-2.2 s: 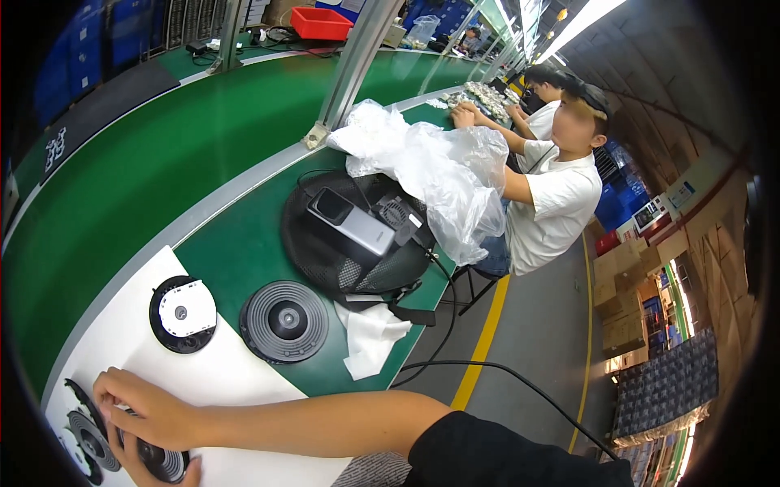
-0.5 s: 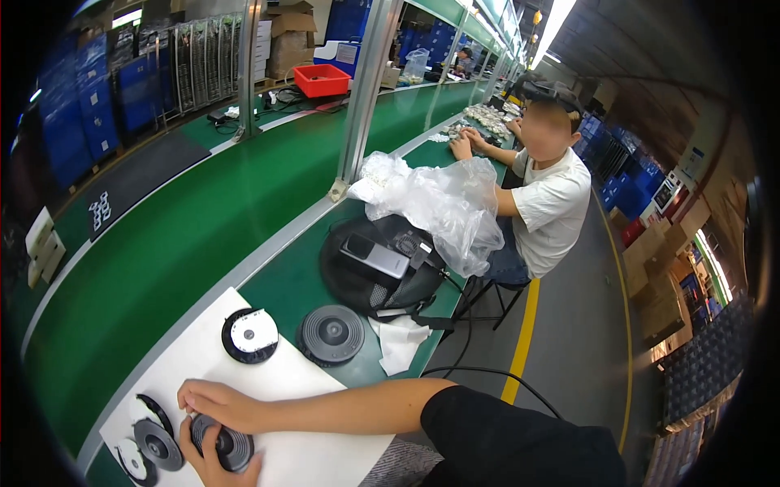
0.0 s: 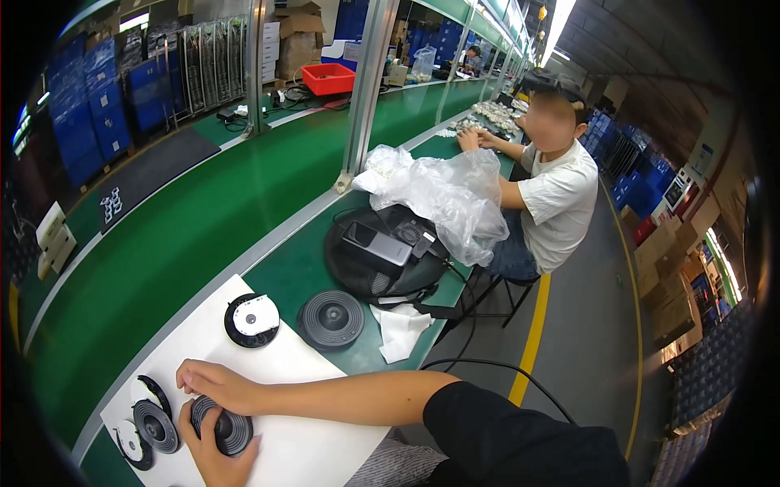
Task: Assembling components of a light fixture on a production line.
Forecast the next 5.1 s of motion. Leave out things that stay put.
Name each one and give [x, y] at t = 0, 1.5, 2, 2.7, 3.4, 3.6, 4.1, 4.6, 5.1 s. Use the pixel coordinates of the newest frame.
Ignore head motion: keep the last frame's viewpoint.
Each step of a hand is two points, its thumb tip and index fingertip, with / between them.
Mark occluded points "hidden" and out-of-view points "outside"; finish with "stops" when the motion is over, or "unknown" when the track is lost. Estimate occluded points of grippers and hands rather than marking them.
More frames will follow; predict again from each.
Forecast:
left hand: [248, 438]/[216, 404] [251, 438]/[199, 407] [254, 441]/[211, 407] [266, 438]/[227, 412] [268, 438]/[226, 408] [266, 439]/[221, 409] [264, 441]/[217, 410] [260, 446]/[218, 417] [249, 441]/[210, 416]
right hand: [187, 378]/[187, 388] [186, 379]/[186, 391] [187, 379]/[188, 393] [204, 369]/[199, 383] [199, 370]/[191, 384] [199, 370]/[190, 385] [196, 372]/[188, 386] [193, 374]/[184, 387] [181, 380]/[180, 392]

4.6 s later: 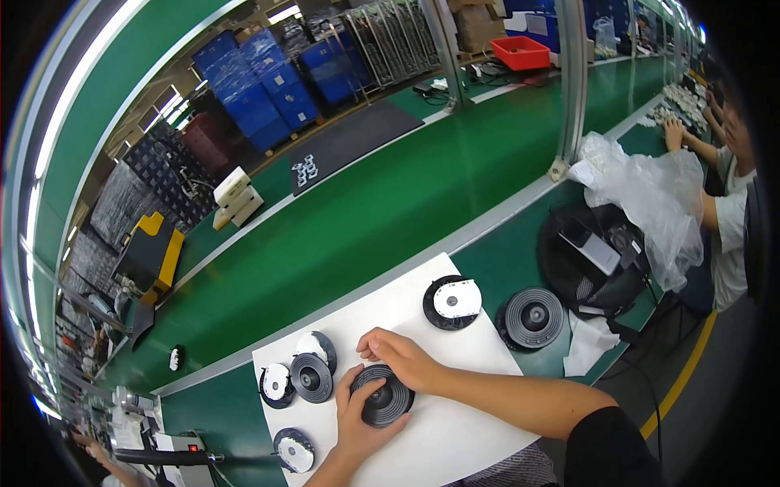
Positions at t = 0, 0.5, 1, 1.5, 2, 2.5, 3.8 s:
left hand: [407, 419]/[383, 384] [400, 412]/[376, 382] [400, 411]/[378, 379] [403, 410]/[385, 375] [406, 416]/[389, 380] [404, 412]/[383, 377] [157, 197]/[128, 213]

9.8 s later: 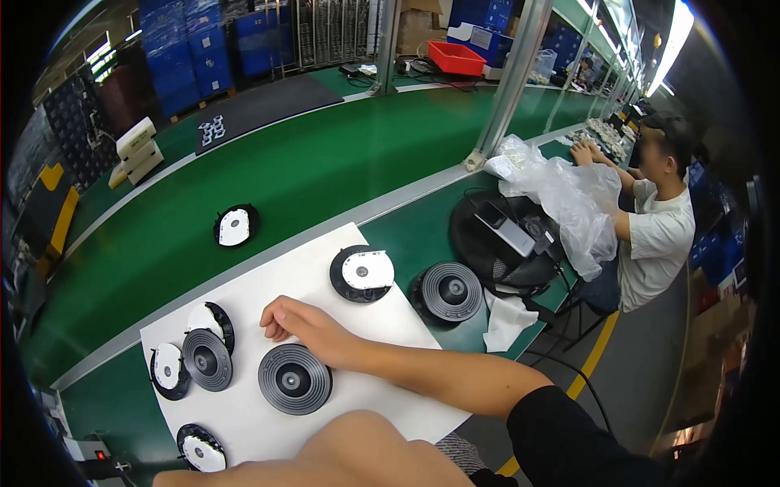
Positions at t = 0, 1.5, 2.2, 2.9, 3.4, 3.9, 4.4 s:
gray ribbed round cover: [295, 379] [295, 379] [295, 379] [295, 379] [290, 379] [300, 375] [311, 375]
right hand: [279, 311]/[267, 328] [278, 314]/[270, 329] [273, 307]/[263, 324] [267, 304]/[257, 314] [272, 281]/[257, 300] [283, 283]/[268, 299] [287, 287]/[272, 302]

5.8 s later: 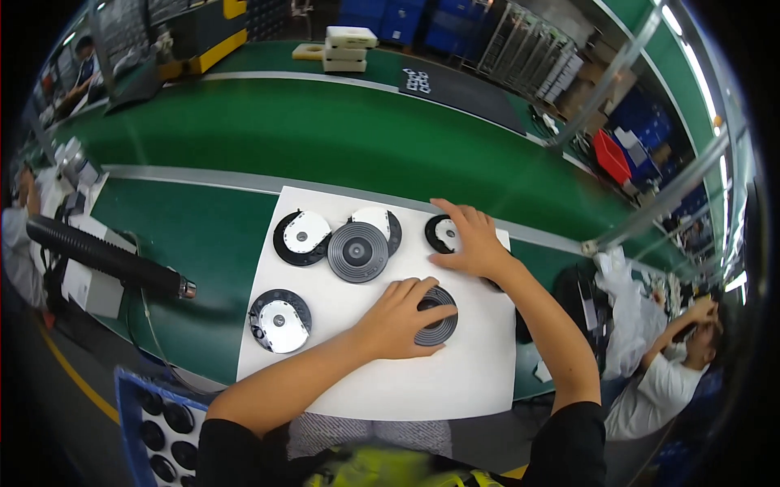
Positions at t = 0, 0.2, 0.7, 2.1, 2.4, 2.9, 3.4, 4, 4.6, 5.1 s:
gray ribbed round cover: [430, 315] [438, 320] [417, 318] [411, 310] [412, 313] [414, 317] [415, 315] [428, 311] [426, 320] [426, 324]
left hand: [436, 347]/[453, 314] [440, 350]/[459, 317] [408, 348]/[432, 313] [407, 343]/[424, 297] [403, 345]/[425, 301] [406, 350]/[427, 307] [406, 346]/[425, 307] [418, 342]/[428, 332] [404, 333]/[417, 329] [398, 332]/[413, 328]
right hand: [441, 257]/[442, 202] [461, 246]/[450, 242] [434, 265]/[426, 276] [439, 251]/[420, 267] [444, 251]/[426, 267] [446, 249]/[426, 267] [444, 255]/[430, 271] [421, 274]/[426, 283] [417, 280]/[424, 290] [416, 279]/[421, 290]

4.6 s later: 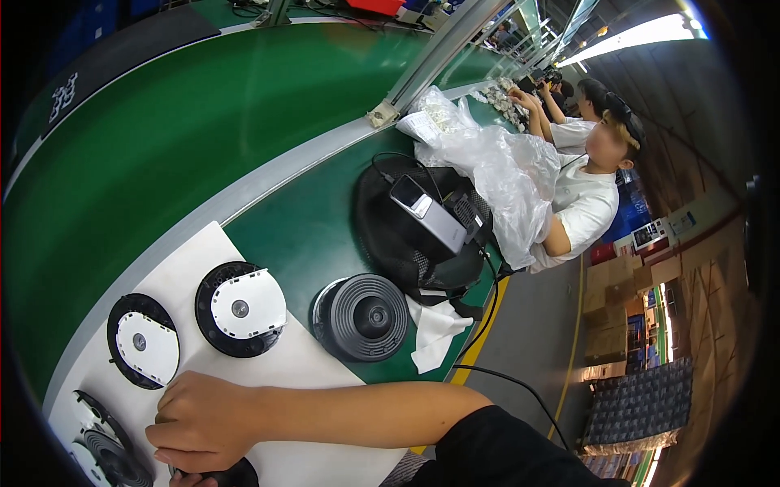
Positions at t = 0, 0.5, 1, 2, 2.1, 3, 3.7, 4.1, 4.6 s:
gray ribbed round cover: [225, 477] [232, 473] [215, 478] [219, 478] [222, 476] outside outside stops
gray ribbed round cover: [117, 463] [117, 463] [117, 463] [117, 463] [117, 463] [117, 463] [122, 456] [102, 438] [114, 443]
left hand: outside outside [237, 484]/[219, 474] [244, 467]/[207, 453] [249, 466]/[211, 449] [263, 482]/[221, 465] [158, 458]/[96, 443] [130, 446]/[85, 423] [149, 444]/[95, 436]
right hand: [167, 451]/[188, 439] [166, 451]/[186, 440] [165, 439]/[187, 429] [146, 406]/[164, 403] [146, 404]/[166, 403] [145, 409]/[156, 408] [156, 400]/[175, 400] [128, 407]/[149, 402] [159, 391]/[178, 396]

